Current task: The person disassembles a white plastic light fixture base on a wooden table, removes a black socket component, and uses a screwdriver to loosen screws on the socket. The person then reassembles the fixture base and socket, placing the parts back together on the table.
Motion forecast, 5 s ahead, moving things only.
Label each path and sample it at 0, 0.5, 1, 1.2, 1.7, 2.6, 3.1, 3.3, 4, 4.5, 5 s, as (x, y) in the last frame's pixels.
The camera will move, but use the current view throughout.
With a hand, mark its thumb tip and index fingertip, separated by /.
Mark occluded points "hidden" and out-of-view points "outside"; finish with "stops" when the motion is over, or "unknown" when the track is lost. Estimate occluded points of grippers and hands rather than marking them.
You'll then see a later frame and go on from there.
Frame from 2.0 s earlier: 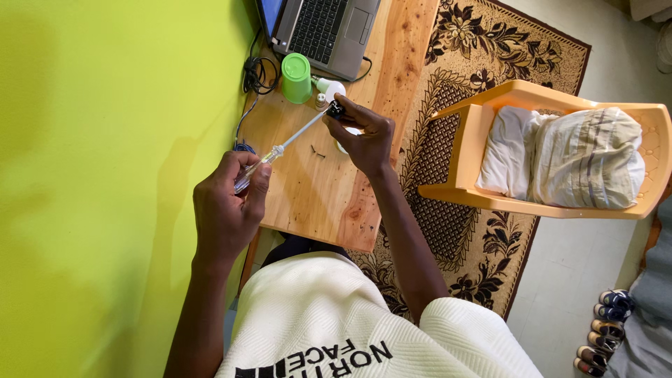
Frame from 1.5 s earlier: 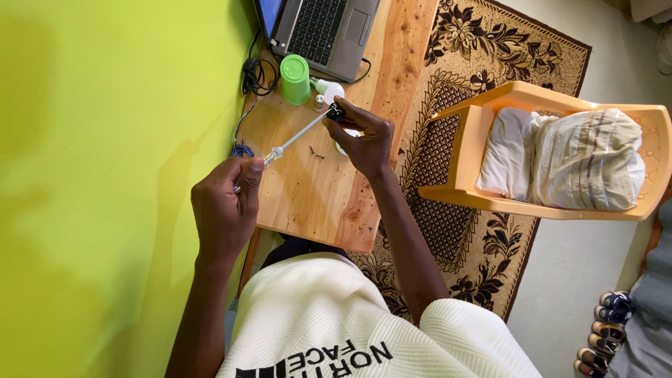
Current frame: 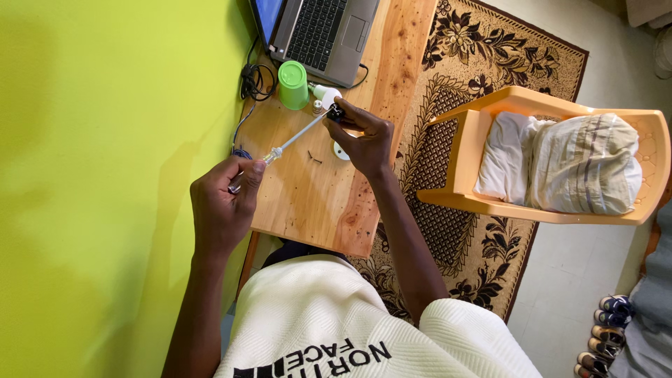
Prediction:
clear-handled screwdriver: (279, 151) (279, 151) (287, 153) (286, 152) (279, 152) (271, 156) (272, 167) (271, 175) (277, 187) (278, 194) (280, 196)
black socket component: (335, 112) (335, 113) (338, 111) (337, 110) (336, 113) (329, 120) (326, 123) (324, 131) (317, 173) (320, 180) (321, 181)
left hand: (261, 161)/(256, 174) (262, 162)/(252, 177) (278, 176)/(263, 171) (274, 177)/(262, 164) (261, 168)/(254, 170) (252, 163)/(249, 173) (255, 168)/(261, 195) (251, 178)/(260, 205) (264, 198)/(272, 211) (273, 203)/(274, 213) (279, 205)/(275, 212)
right hand: (329, 124)/(338, 98) (328, 126)/(337, 100) (331, 123)/(340, 98) (332, 123)/(341, 97) (330, 125)/(337, 99) (324, 132)/(330, 105) (325, 135)/(329, 110) (320, 140)/(324, 117) (313, 180)/(315, 162) (314, 187)/(317, 172) (315, 191)/(320, 175)

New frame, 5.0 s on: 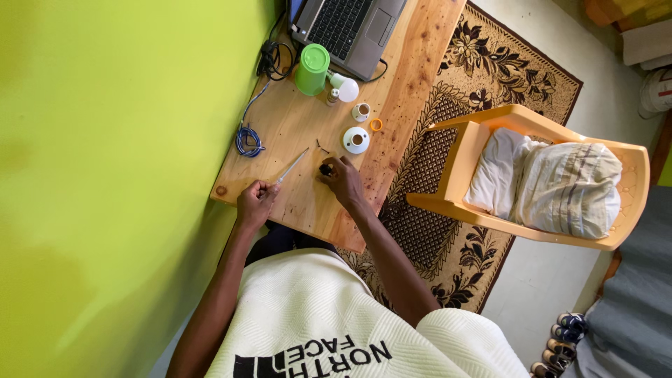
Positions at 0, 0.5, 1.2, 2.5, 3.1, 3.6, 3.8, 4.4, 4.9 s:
clear-handled screwdriver: (282, 177) (283, 176) (282, 177) (313, 176) (311, 176) (310, 175) (309, 177) (308, 166) (308, 167)
black socket component: (326, 169) (336, 169) (334, 165) (353, 142) (356, 138) (356, 134) (356, 132) (356, 122) (355, 122)
left hand: (280, 186)/(274, 193) (279, 187)/(273, 192) (280, 187)/(273, 192) (304, 189)/(299, 175) (300, 181)/(299, 179) (301, 182)/(297, 187) (297, 177)/(298, 193) (297, 174)/(300, 176) (301, 173)/(297, 179)
right hand: (318, 178)/(325, 163) (326, 177)/(334, 162) (328, 173)/(333, 158) (351, 151)/(360, 137) (354, 151)/(361, 134) (354, 146)/(361, 130) (353, 144)/(360, 129) (354, 133)/(361, 116) (353, 132)/(359, 116)

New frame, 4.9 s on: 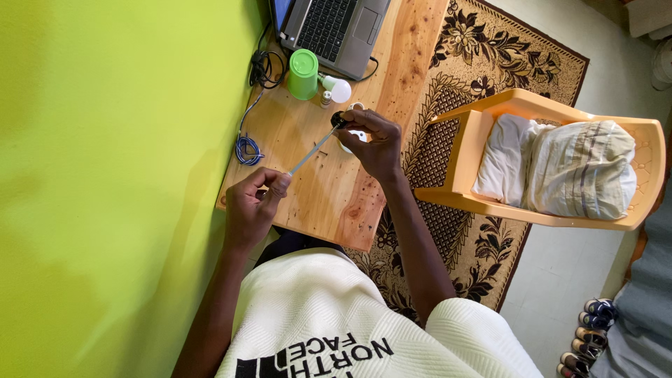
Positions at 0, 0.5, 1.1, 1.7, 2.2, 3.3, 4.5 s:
clear-handled screwdriver: (295, 169) (298, 166) (299, 166) (284, 168) (290, 177) (284, 182) (284, 160)
black socket component: (339, 121) (339, 119) (341, 118) (337, 136) (331, 168) (339, 169) (341, 169)
left hand: (288, 176)/(286, 182) (293, 176)/(288, 178) (297, 175)/(286, 177) (275, 169)/(279, 187) (286, 181)/(285, 197) (282, 184)/(281, 197) (279, 175)/(273, 166)
right hand: (339, 131)/(342, 115) (340, 131)/(343, 112) (340, 128)/(344, 110) (334, 145)/(338, 130) (327, 174)/(329, 165) (334, 176)/(338, 159) (353, 166)/(336, 169)

